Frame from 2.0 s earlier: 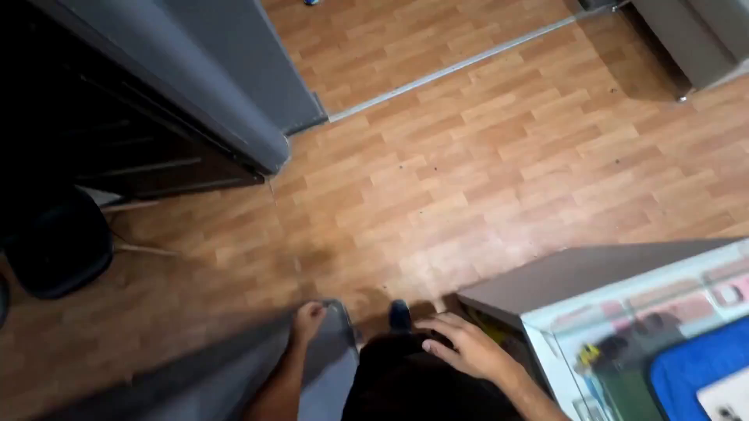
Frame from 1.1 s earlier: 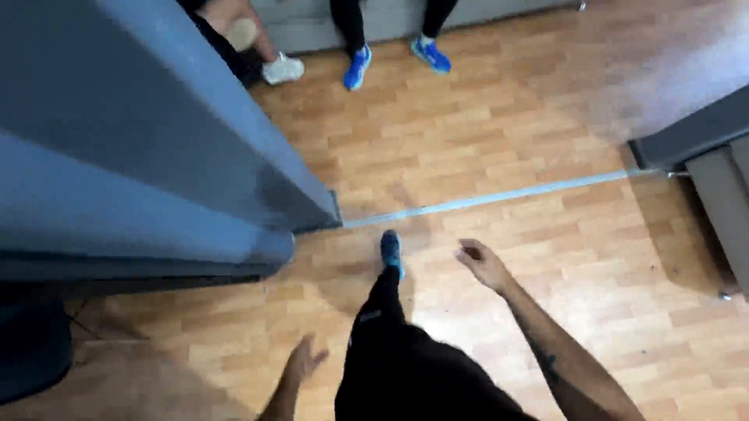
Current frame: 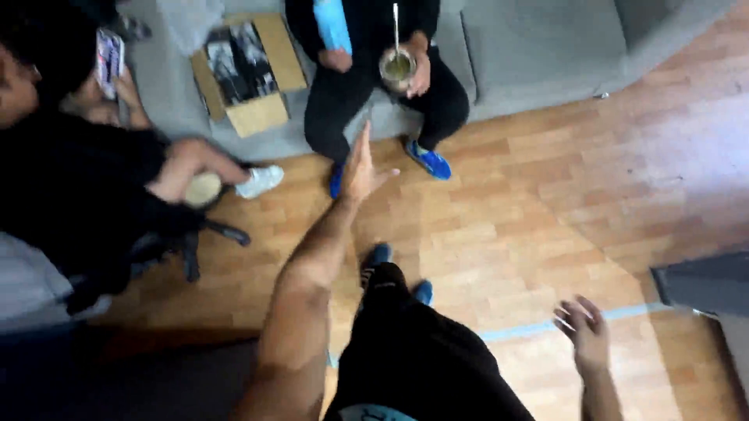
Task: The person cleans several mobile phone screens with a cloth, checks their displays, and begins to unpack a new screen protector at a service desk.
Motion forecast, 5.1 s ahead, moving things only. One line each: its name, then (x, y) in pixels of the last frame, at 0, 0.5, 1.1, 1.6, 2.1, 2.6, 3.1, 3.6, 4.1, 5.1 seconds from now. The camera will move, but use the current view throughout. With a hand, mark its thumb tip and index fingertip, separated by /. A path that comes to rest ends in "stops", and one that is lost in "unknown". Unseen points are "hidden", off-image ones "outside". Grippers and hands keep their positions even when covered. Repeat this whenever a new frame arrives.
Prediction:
metal-rimmed mate cup with straw: (397, 68) (396, 41) (402, 28) (465, 131) outside outside outside outside hidden outside
left hand: (398, 172)/(366, 123) (408, 87)/(376, 32) (407, 76)/(382, 24) (451, 167)/(451, 107) (567, 406)/(622, 365) outside outside outside outside outside
right hand: (572, 307)/(575, 299) (518, 283)/(540, 293) (497, 257)/(526, 265) (479, 345)/(503, 355) outside outside outside outside outside outside

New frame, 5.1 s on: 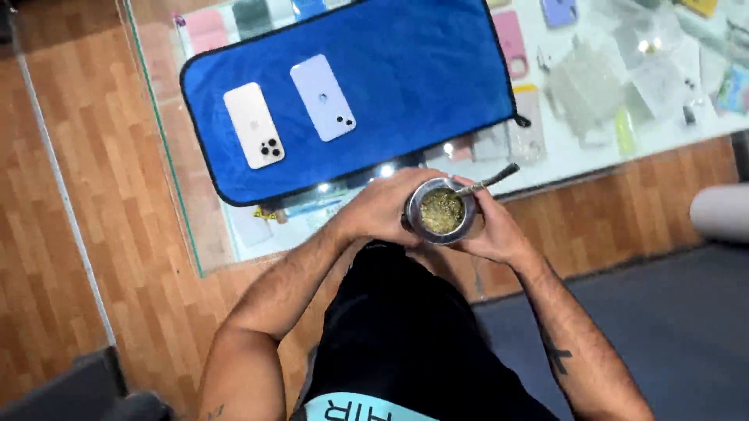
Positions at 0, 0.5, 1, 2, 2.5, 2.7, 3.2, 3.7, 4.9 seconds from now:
metal-rimmed mate cup with straw: (440, 212) (453, 183) (453, 175) (458, 174) (456, 174) (457, 173) (494, 201) (516, 253) (632, 34)
left hand: (422, 246)/(446, 177) (445, 216)/(448, 146) (478, 211)/(413, 196) (494, 203)/(432, 162) (475, 215)/(444, 145) (470, 216)/(445, 132) (381, 186)/(370, 169) (379, 181)/(376, 179) (524, 164)/(512, 106)
right hand: (441, 245)/(454, 180) (457, 212)/(464, 149) (467, 205)/(470, 141) (484, 195)/(483, 150) (461, 208)/(464, 135) (456, 207)/(460, 133) (462, 250)/(498, 144) (518, 253)/(534, 189) (596, 71)/(667, 3)

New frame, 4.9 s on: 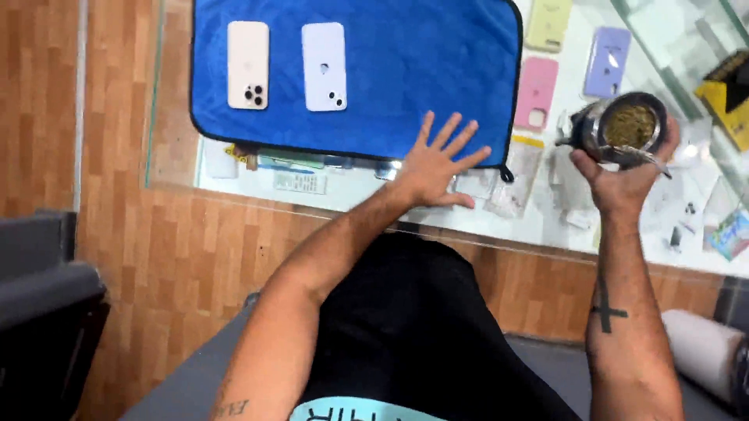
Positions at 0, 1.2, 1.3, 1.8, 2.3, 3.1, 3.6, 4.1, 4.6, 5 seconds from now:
metal-rimmed mate cup with straw: (623, 129) (631, 86) stops
blue microfiber cloth with gray backing: (357, 72) (355, 83) (356, 83) (339, 102) (345, 104) (383, 111) (394, 110) (365, 117) (329, 113) (326, 116)
lavender iPhone: (324, 67) (324, 67) (324, 67) (324, 67) (337, 101) (394, 115) (403, 126) (387, 125) (367, 142) (369, 146)
left hand: (474, 208)/(491, 149) (291, 153)/(283, 135) (286, 147)/(282, 137) (293, 169)/(279, 163) (353, 137)/(342, 102) (433, 129)/(374, 82) (418, 166)/(386, 120) (395, 163)/(355, 121) (389, 155)/(350, 118) (392, 160)/(352, 116)
right hand: (577, 150)/(666, 113) (426, 181)/(428, 159) (416, 174)/(417, 156) (395, 189)/(400, 182) (391, 142)/(395, 120) (510, 85)/(525, 80) (496, 83)/(520, 73) (456, 82)/(460, 56) (383, 152)/(371, 135) (384, 149)/(374, 134)

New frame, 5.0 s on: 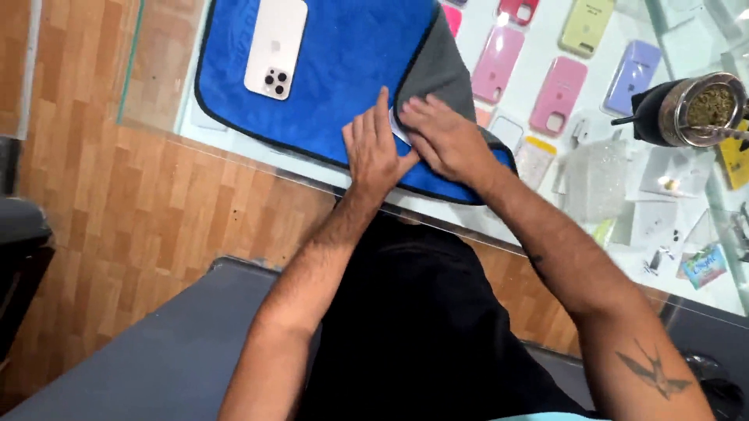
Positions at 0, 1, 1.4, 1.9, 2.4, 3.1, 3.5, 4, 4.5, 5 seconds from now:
blue microfiber cloth with gray backing: (351, 84) (378, 86) (380, 82) (365, 93) (373, 84) (374, 87) (361, 92) (370, 84) (361, 90) (376, 89)
lavender iPhone: (397, 126) (407, 131) (412, 125) (401, 153) (408, 133) (414, 122) (411, 125) (407, 129) (411, 125) (415, 121)
left hand: (415, 145)/(385, 89) (421, 151)/(398, 102) (419, 161)/(392, 105) (424, 158)/(396, 111) (423, 153)/(390, 115) (425, 153)/(393, 111) (424, 154)/(393, 112) (424, 152)/(394, 110) (415, 152)/(388, 103) (422, 152)/(393, 108)
right hand: (412, 132)/(404, 113) (440, 129)/(428, 113) (474, 95)/(476, 80) (422, 141)/(408, 118) (425, 85)/(420, 56) (435, 90)/(435, 58) (410, 139)/(398, 114) (423, 93)/(420, 61) (415, 153)/(400, 122) (447, 98)/(447, 61)

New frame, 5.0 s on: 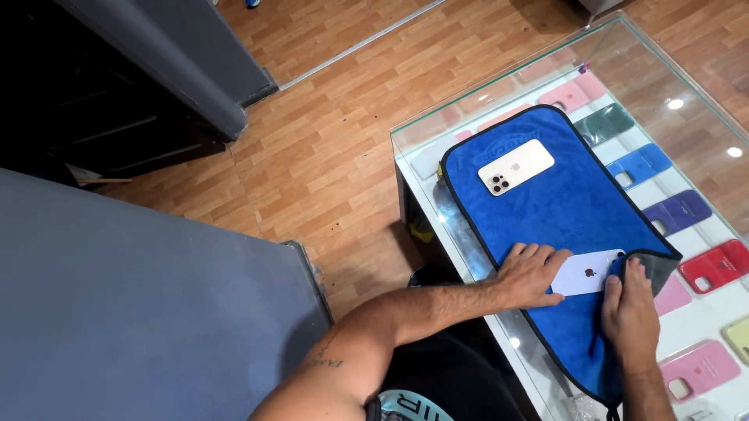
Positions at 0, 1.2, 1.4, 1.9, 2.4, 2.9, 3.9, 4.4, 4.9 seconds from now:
blue microfiber cloth with gray backing: (556, 234) (563, 240) (561, 242) (580, 258) (558, 234) (561, 231) (560, 217) (553, 222) (578, 241)
lavender iPhone: (588, 272) (589, 274) (588, 276) (574, 264) (584, 277) (590, 266) (546, 256) (555, 259) (599, 291)
left hand: (561, 299)/(566, 253) (561, 301)/(562, 250) (562, 303)/(561, 250) (553, 299)/(543, 239) (552, 260)/(609, 243) (555, 263)/(599, 235) (533, 272)/(564, 226) (532, 274)/(561, 231) (560, 278)/(583, 241)
right hand: (615, 280)/(631, 259) (620, 286)/(640, 267) (623, 298)/(638, 275) (735, 337)/(714, 342) (713, 322)/(697, 342) (654, 302)/(640, 309) (554, 267)/(558, 250) (566, 284)/(569, 270) outside/(725, 331)

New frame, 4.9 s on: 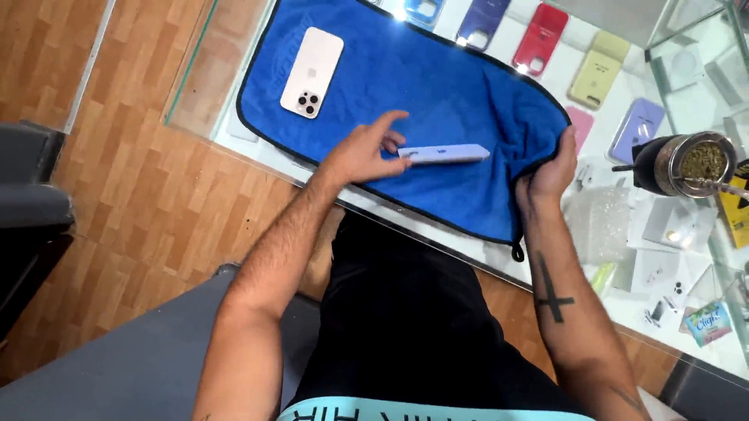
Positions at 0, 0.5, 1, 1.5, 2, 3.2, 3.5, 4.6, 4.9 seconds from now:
blue microfiber cloth with gray backing: (404, 117) (381, 114) (370, 102) (370, 102) (373, 110) (394, 116) (370, 111) (426, 130) (415, 127)
lavender iPhone: (444, 153) (435, 126) (394, 136) (398, 132) (425, 129) (444, 129) (421, 147) (425, 135) (423, 139)
left hand: (407, 166)/(406, 116) (407, 158)/(395, 92) (410, 150)/(386, 81) (402, 154)/(385, 81) (404, 156)/(391, 83) (473, 164)/(429, 104) (430, 172)/(413, 111) (424, 178)/(407, 126) (424, 181)/(403, 133)
right hand: (572, 125)/(548, 117) (508, 119)/(496, 136) (398, 145)/(397, 122) (403, 132)/(403, 111) (456, 132)/(456, 113) (547, 123)/(533, 135) (435, 143)/(432, 131) (580, 118)/(606, 121) (459, 149)/(463, 128)

